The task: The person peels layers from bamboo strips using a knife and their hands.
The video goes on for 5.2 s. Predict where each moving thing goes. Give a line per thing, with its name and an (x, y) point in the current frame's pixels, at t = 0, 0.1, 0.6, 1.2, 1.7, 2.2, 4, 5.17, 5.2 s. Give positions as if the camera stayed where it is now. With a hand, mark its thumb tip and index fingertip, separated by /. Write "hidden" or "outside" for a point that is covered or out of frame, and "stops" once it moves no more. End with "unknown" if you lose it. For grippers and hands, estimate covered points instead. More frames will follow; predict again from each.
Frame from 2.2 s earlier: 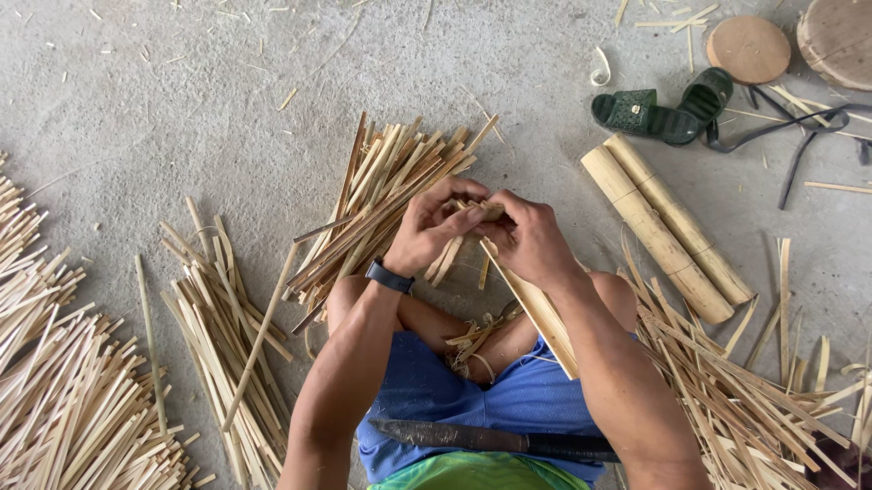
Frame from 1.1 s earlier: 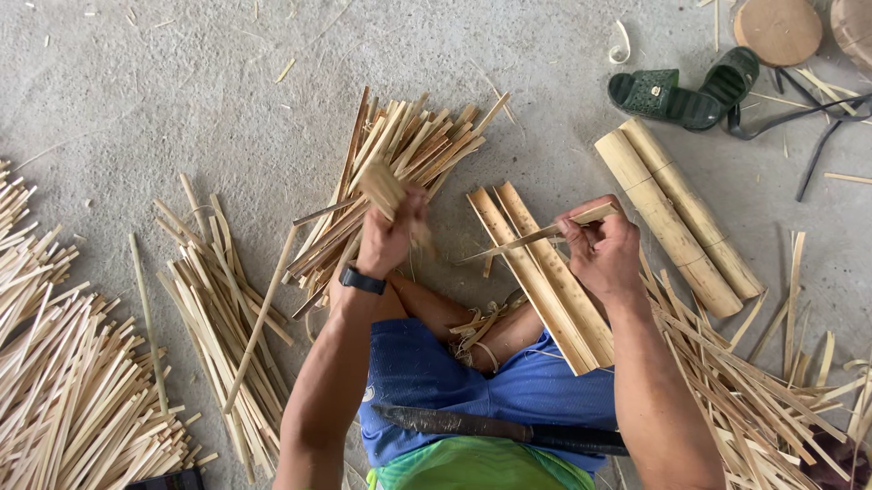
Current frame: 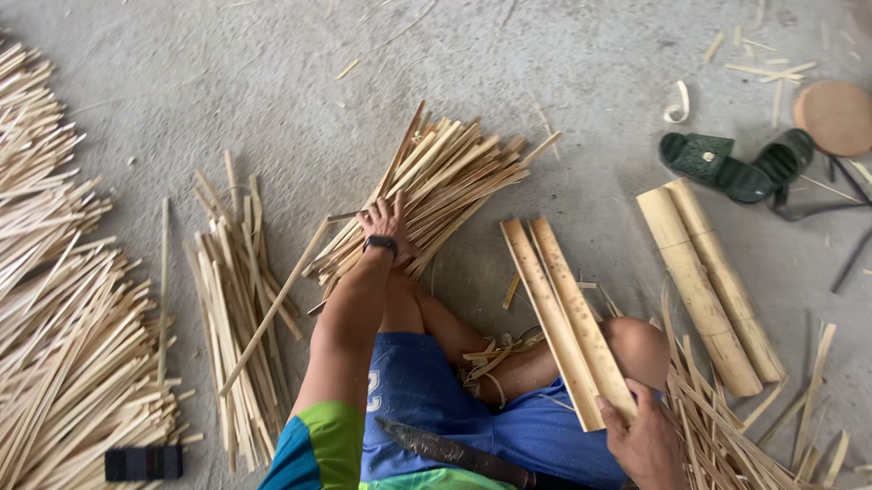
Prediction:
split bamboo section: (583, 320) (579, 322) (604, 301) (557, 243) (631, 262) (572, 257) (633, 263) (610, 299) (612, 300)
thin pale bamboo strip: hidden hidden hidden hidden hidden hidden hidden (652, 389) (536, 293)
left hand: (420, 254)/(397, 190) (424, 254)/(402, 192) (598, 325)/(622, 312) (539, 198)/(525, 230) (473, 169)/(468, 203) (510, 189)/(520, 206) (576, 197)/(573, 165) (435, 162)/(457, 184) (415, 158)/(436, 181)
right hand: (601, 396)/(635, 378) (609, 401)/(627, 384) (658, 343)/(641, 334) (552, 244)/(558, 242) (626, 252)/(634, 245) (566, 242)/(571, 241) (625, 255)/(639, 236) (652, 278)/(655, 277) (662, 285)/(665, 281)

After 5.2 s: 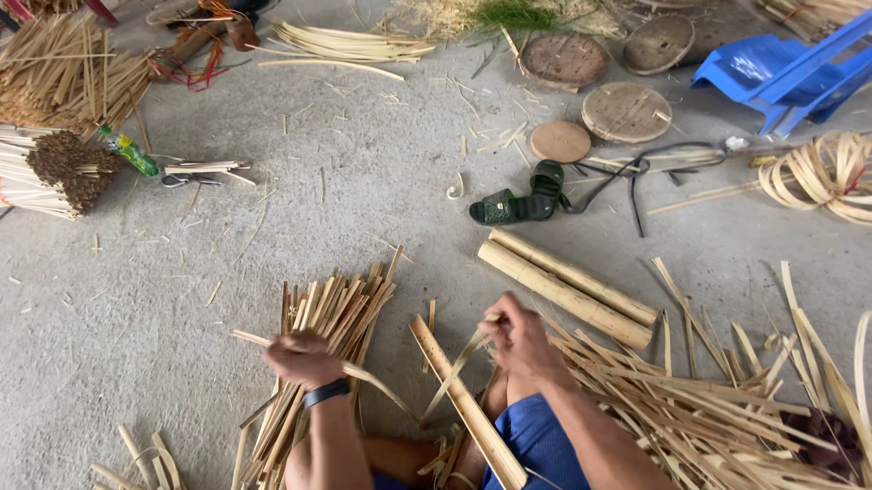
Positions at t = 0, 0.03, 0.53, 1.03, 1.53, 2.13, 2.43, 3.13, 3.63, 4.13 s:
split bamboo section: (466, 404) (466, 404) (466, 404) (466, 404) (450, 387) (428, 338) (414, 326) (422, 322) (458, 326) (522, 304)
thin pale bamboo strip: (365, 377) (352, 378) (272, 351) (389, 341) (277, 345) stops
left hand: (280, 338)/(305, 343) (261, 344)/(286, 351) (270, 353)/(296, 344) (383, 346)/(392, 348) (414, 370)/(387, 323) (414, 315)/(412, 326) (391, 292)/(401, 310) (391, 301)/(401, 317) (276, 326)/(299, 323) (221, 372)/(248, 376)
right hand: (478, 320)/(479, 318) (490, 320)/(490, 316) (478, 328)/(476, 318) (468, 377)/(474, 359) (472, 424)/(467, 426) (416, 335)/(414, 323) (413, 314)/(412, 308) (406, 331)/(406, 314) (448, 317)/(446, 315) (550, 268)/(555, 267)

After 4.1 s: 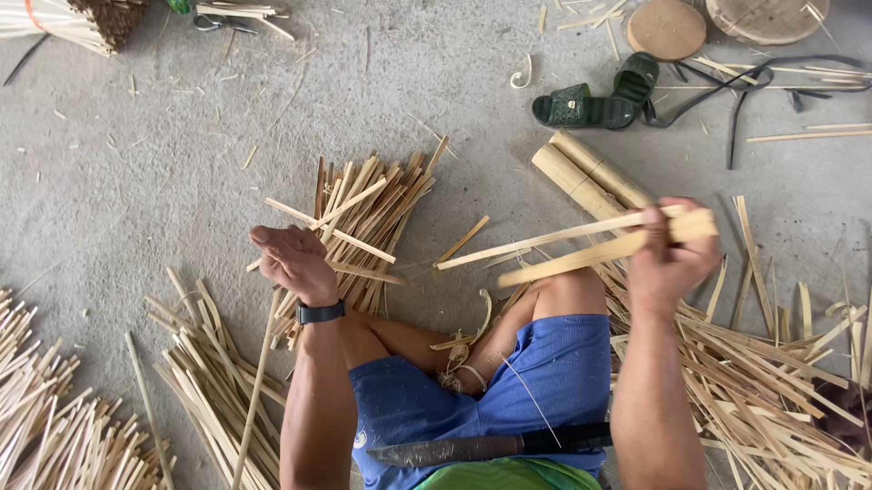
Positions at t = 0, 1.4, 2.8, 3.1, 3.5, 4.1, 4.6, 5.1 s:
split bamboo section: (613, 245) (444, 249) (472, 206) hidden hidden hidden hidden hidden
hollow bamboo tube: (599, 204) (599, 204) (599, 204) (599, 204) (599, 204) (576, 190) (426, 220) (366, 235)
long dark knife: (493, 445) (493, 445) (493, 445) (493, 445) (493, 445) (493, 445) (493, 445) (462, 416)
left hand: (265, 246)/(293, 253) (462, 264)/(449, 242) (441, 249)/(425, 229) (365, 279)/(341, 204) (369, 246)/(338, 239) (412, 236)/(371, 210) (454, 238)/(425, 198) (398, 250)/(364, 205)
right hand: (654, 204)/(661, 202) (457, 245)/(457, 235) (601, 259)/(602, 243) (670, 304)/(663, 304) (656, 289)/(668, 280) (626, 267)/(656, 238) (427, 415)/(426, 378) (440, 405)/(446, 407)

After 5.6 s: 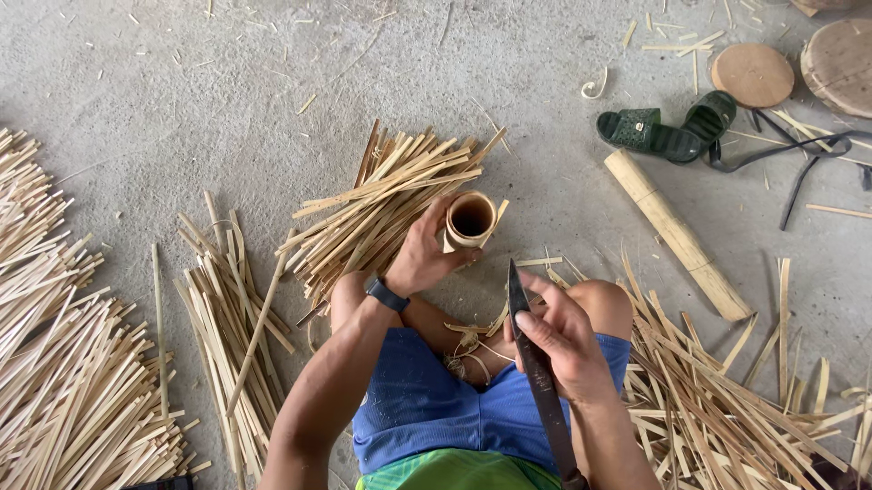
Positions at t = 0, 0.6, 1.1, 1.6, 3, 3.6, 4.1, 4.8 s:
hollow bamboo tube: (469, 223) (469, 236) (466, 254) (458, 226) hidden (445, 231) (446, 244) (447, 244)
long dark knife: (542, 381) (518, 361) (522, 371) (520, 381) hidden (509, 372) (497, 373) (504, 386)
left hand: (482, 254)/(463, 185) (474, 256)/(460, 194) (549, 206)/(558, 153) (449, 248)/(445, 232) (549, 276)/(555, 235) (437, 254)/(436, 246) (446, 278)/(447, 263) (551, 257)/(559, 228)
right hand: (526, 316)/(515, 288) (479, 288)/(494, 213) (476, 284)/(487, 248) (481, 313)/(486, 242) (454, 294)/(462, 255) (472, 303)/(475, 229) (455, 308)/(479, 226) (451, 292)/(455, 257)

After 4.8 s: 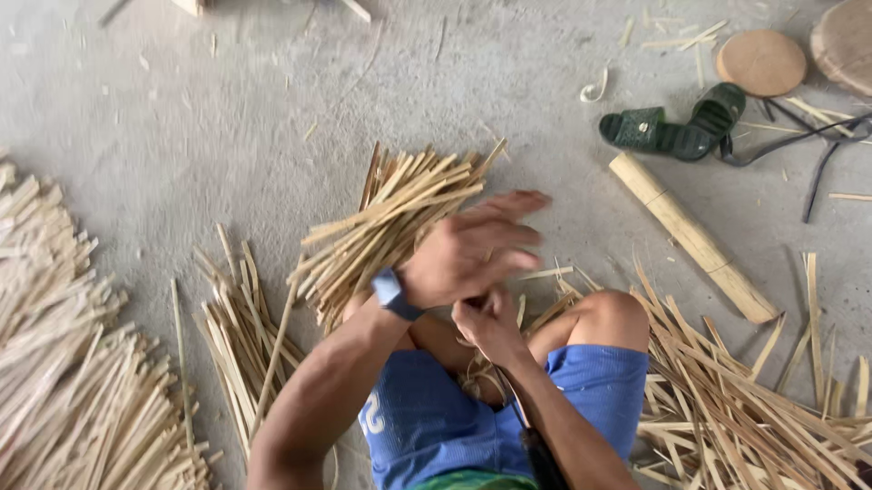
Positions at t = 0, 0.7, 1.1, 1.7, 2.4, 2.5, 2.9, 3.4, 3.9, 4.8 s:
hollow bamboo tube: (448, 260) (450, 259) (446, 260) (447, 254) (441, 263) (442, 263) (431, 266) (450, 258) (439, 265) (436, 275)
long dark knife: (515, 402) (505, 388) (505, 390) (513, 398) (500, 393) (500, 392) (497, 399) (502, 390) (498, 390) (501, 397)
left hand: (539, 268)/(546, 238) (450, 292)/(449, 277) (447, 288)/(449, 275) (449, 277)/(447, 242) (442, 299)/(442, 283) (442, 299)/(442, 283) (435, 266)/(431, 261) (435, 293)/(434, 275) (439, 299)/(435, 287) (462, 265)/(463, 232)
right hand: (456, 308)/(459, 272) (462, 322)/(480, 241) (459, 325)/(476, 243) (460, 312)/(463, 257) (454, 329)/(473, 243) (455, 327)/(473, 241) (443, 329)/(456, 254) (458, 314)/(463, 250) (450, 327)/(469, 238) (444, 310)/(439, 283)

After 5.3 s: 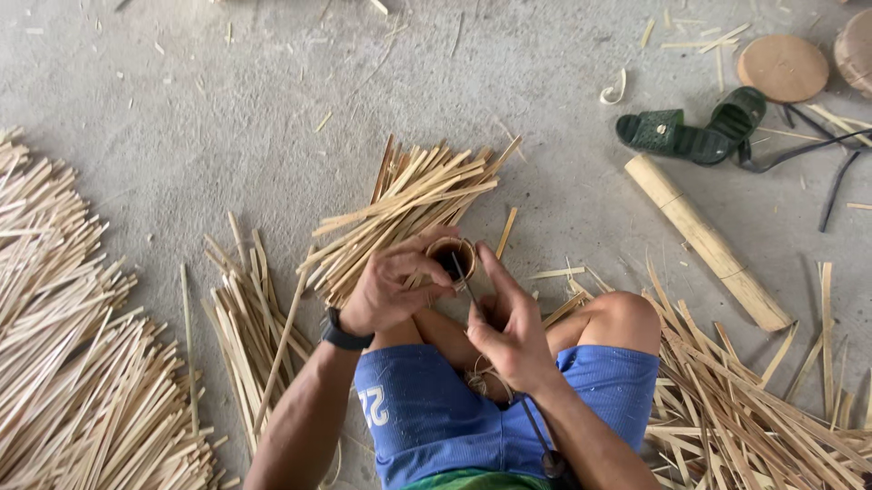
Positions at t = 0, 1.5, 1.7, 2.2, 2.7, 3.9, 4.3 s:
hollow bamboo tube: (452, 260) (439, 258) (454, 266) (457, 263) (466, 265) (470, 255) (466, 266)
long dark knife: (522, 397) (502, 395) (518, 400) (530, 404) (520, 403) stops
left hand: (450, 298)/(448, 284) (435, 293)/(428, 282) (448, 301)/(448, 289) (463, 299)/(452, 283) (465, 300)/(461, 287) (456, 293)/(458, 274) (464, 303)/(462, 290)
right hand: (470, 329)/(480, 251) (455, 318)/(464, 257) (468, 324)/(470, 259) (485, 343)/(490, 258) (474, 335)/(498, 251) (477, 316)/(493, 253) (481, 333)/(503, 245)

